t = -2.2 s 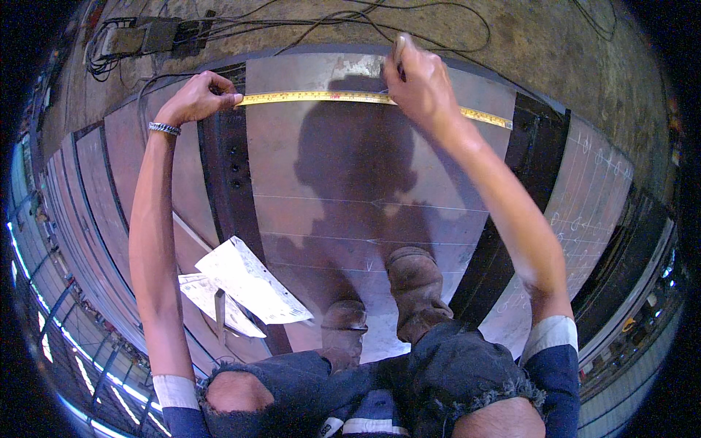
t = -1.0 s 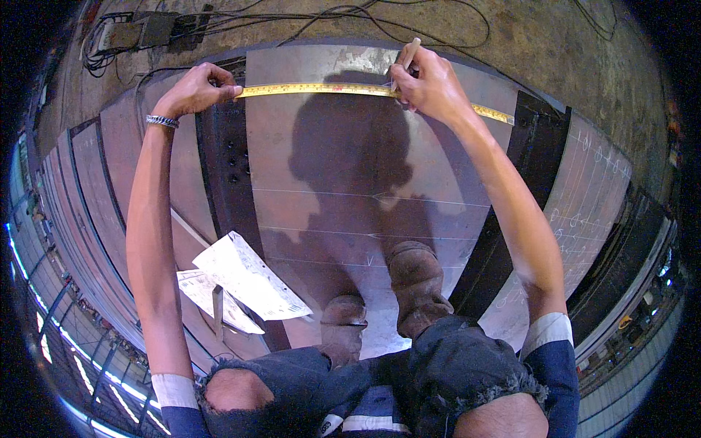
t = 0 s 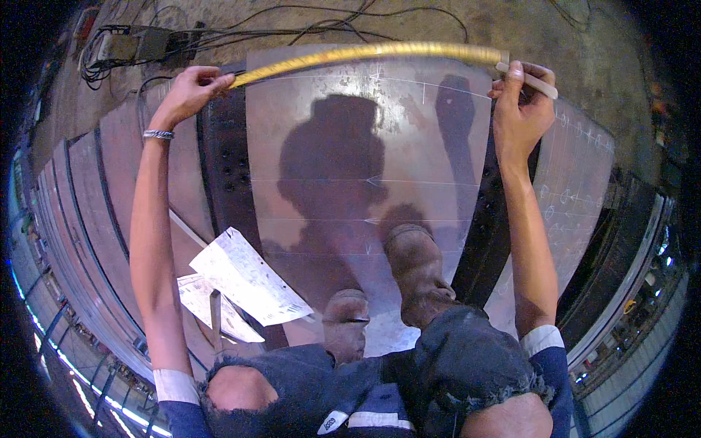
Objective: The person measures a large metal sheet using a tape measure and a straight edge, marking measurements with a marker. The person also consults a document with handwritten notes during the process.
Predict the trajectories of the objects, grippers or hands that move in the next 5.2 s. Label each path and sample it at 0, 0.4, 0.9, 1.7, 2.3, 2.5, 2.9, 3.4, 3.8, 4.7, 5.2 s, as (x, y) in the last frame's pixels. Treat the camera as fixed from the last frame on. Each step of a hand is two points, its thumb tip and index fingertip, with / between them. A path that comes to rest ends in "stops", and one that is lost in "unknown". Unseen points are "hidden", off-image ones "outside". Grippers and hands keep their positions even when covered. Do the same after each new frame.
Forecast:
yellow tape measure: (232, 81) (134, 133) (139, 178) (155, 238) (155, 238) (155, 238) (155, 238) (155, 238) (155, 238) (155, 238) (158, 219)
white chalk marker stick: (530, 80) (566, 127) (613, 293) (611, 367) (598, 422) (595, 409) (593, 411) (596, 413) (601, 404) (301, 276) (314, 262)
L-shaped steel square: (188, 229) (188, 229) (188, 229) (188, 229) (176, 216) (153, 229) (123, 259) (130, 264) (136, 269) (152, 276) (137, 207)
white paper sheet with handwritten notes: (249, 277) (249, 277) (249, 277) (229, 327) (210, 381) (210, 381) (210, 381) (210, 381) (210, 381) (231, 291) (231, 301)
left hand: (228, 76)/(218, 82) (115, 118)/(128, 115) (142, 188)/(144, 192) (205, 260)/(202, 264) (201, 221)/(196, 226) (178, 233)/(176, 236) (136, 255)/(139, 259) (67, 321)/(68, 310) (145, 278)/(145, 276) (168, 287)/(174, 282) (159, 217)/(144, 227)
right hand: (514, 62)/(515, 67) (555, 106)/(552, 106) (614, 276)/(614, 267) unknown

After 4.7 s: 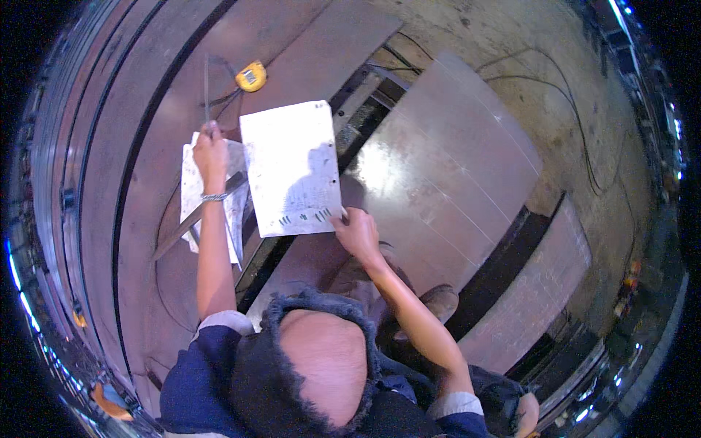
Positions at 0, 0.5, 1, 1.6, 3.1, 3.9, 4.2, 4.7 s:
yellow tape measure: (251, 77) (259, 73) (245, 79) outside (509, 317) stops
white chalk marker stick: (344, 214) (416, 182) hidden hidden hidden (403, 246) (456, 265) (565, 303)
L-shaped steel square: (207, 101) (249, 49) (243, 50) outside (552, 124) (450, 175) (475, 194) (461, 175)
white paper sheet with handwritten notes: (291, 169) (370, 140) (546, 277) (524, 309) (514, 304) stops
left hand: (210, 124)/(213, 130) (261, 72)/(230, 70) (246, 88)/(225, 74) (263, 24)/(246, 10) (541, 170)/(531, 160) (467, 126)/(448, 104) (490, 39)/(493, 23) (458, 88)/(472, 74)
right hand: (329, 217)/(342, 221) (401, 183)/(403, 187) (553, 331)/(549, 331) (518, 320)/(523, 322) (470, 264)/(463, 256) (400, 250)/(403, 249) (464, 237)/(461, 236) (556, 303)/(554, 298)

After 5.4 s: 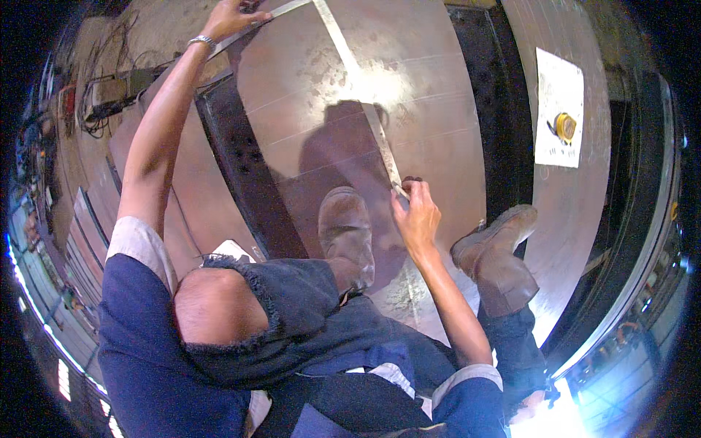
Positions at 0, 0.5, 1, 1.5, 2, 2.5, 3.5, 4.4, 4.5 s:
white chalk marker stick: (402, 193) (389, 188) (388, 198) stops
L-shaped steel square: (356, 77) (350, 79) (337, 58) (344, 61) (344, 65) (354, 85) (354, 84) (346, 67) (346, 67)
left hand: (268, 14)/outside (265, 6)/outside (264, 5)/(260, 0) (270, 1)/outside (268, 0)/outside (268, 0)/outside (266, 0)/outside outside outside
right hand: (395, 193)/(409, 186) (379, 185)/(392, 178) (379, 196)/(392, 185) (381, 198)/(391, 188) (379, 198)/(391, 187) (379, 194)/(390, 186) stops

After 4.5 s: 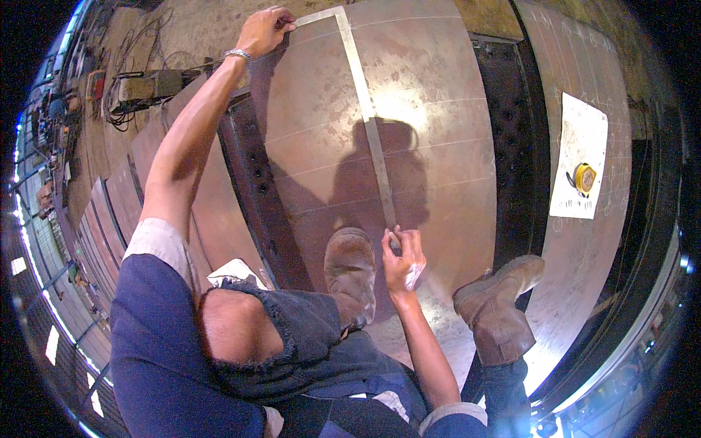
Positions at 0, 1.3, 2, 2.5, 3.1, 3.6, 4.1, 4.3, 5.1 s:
white chalk marker stick: (393, 240) (393, 240) (393, 239) (394, 237) (401, 146) (351, 12) (344, 10) (348, 22) (432, 246)
L-shaped steel square: (365, 105) (367, 108) (370, 124) (370, 123) (366, 101) (371, 101) (370, 105) (373, 113) (377, 130)
left hand: (296, 24)/(289, 18) (344, 49)/(294, 24) (345, 49)/(292, 18) (345, 47)/(291, 16) (347, 50)/(294, 21) (351, 52)/(300, 19) (348, 52)/(300, 23) (350, 53)/(309, 22) (351, 47)/(296, 14)
right hand: (390, 234)/(397, 234) (390, 234)/(397, 234) (387, 234)/(396, 232) (389, 233)/(398, 232) (413, 137)/(415, 140) (358, 16)/(362, 14) (346, 12)/(351, 12) (351, 30)/(356, 28) (423, 246)/(426, 235)

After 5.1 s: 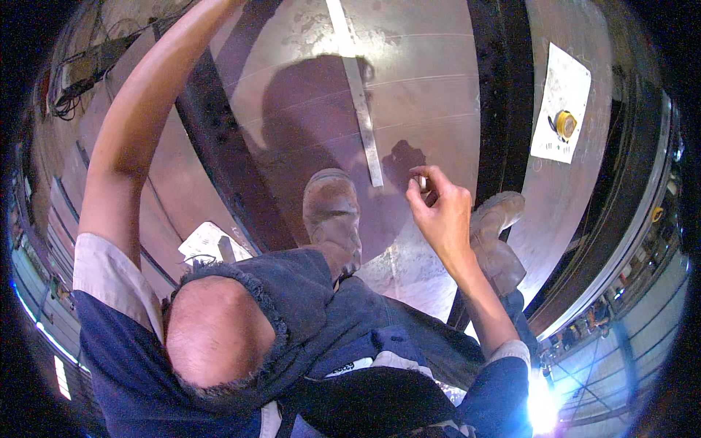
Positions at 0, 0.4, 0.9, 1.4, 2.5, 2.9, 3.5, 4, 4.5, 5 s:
white chalk marker stick: (423, 183) (394, 177) hidden hidden (397, 136) hidden hidden hidden hidden hidden
L-shaped steel square: (350, 64) (342, 68) (326, 64) (333, 62) (322, 21) outside (581, 203) (559, 189) (558, 214) (558, 212)
right hand: (413, 184)/(415, 172) (395, 178)/(401, 172) (376, 196)/(383, 174) (376, 189)/(381, 153) (375, 132)/(381, 126) (418, 103)/(423, 90) (553, 244)/(546, 249) (546, 222)/(541, 222) (575, 207)/(567, 204) (576, 143)/(583, 151)

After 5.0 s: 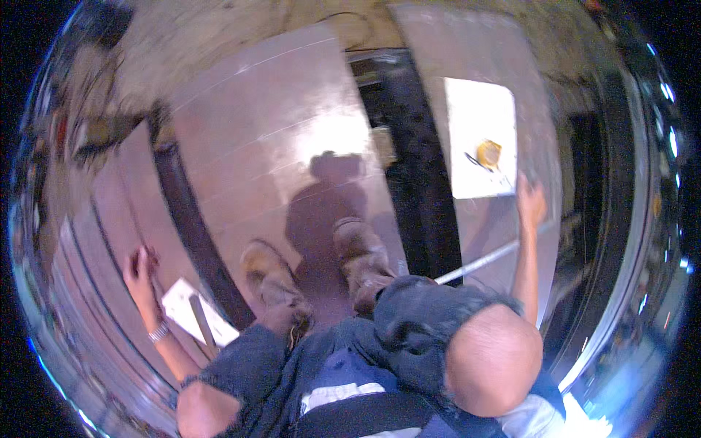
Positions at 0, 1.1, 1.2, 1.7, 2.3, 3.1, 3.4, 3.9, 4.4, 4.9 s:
yellow tape measure: (489, 153) (279, 252) (280, 253) (295, 249) (292, 260) (291, 256) (291, 257) (295, 238) (297, 230) (301, 226)
left hand: (136, 254)/(139, 250) (254, 222)/(268, 222) (259, 226)/(270, 226) (282, 232)/(283, 228) (283, 246)/(282, 237) (283, 245)/(268, 249) (280, 246)/(262, 253) (134, 216)/(133, 224) (124, 232)/(123, 232) (137, 239)/(133, 235)
right hand: (513, 171)/(529, 176) (282, 275)/(272, 228) (284, 276)/(274, 231) (298, 270)/(295, 229) (300, 274)/(294, 239) (292, 273)/(286, 242) (294, 275)/(283, 242) (299, 259)/(291, 225) (300, 249)/(298, 219) (301, 244)/(299, 213)

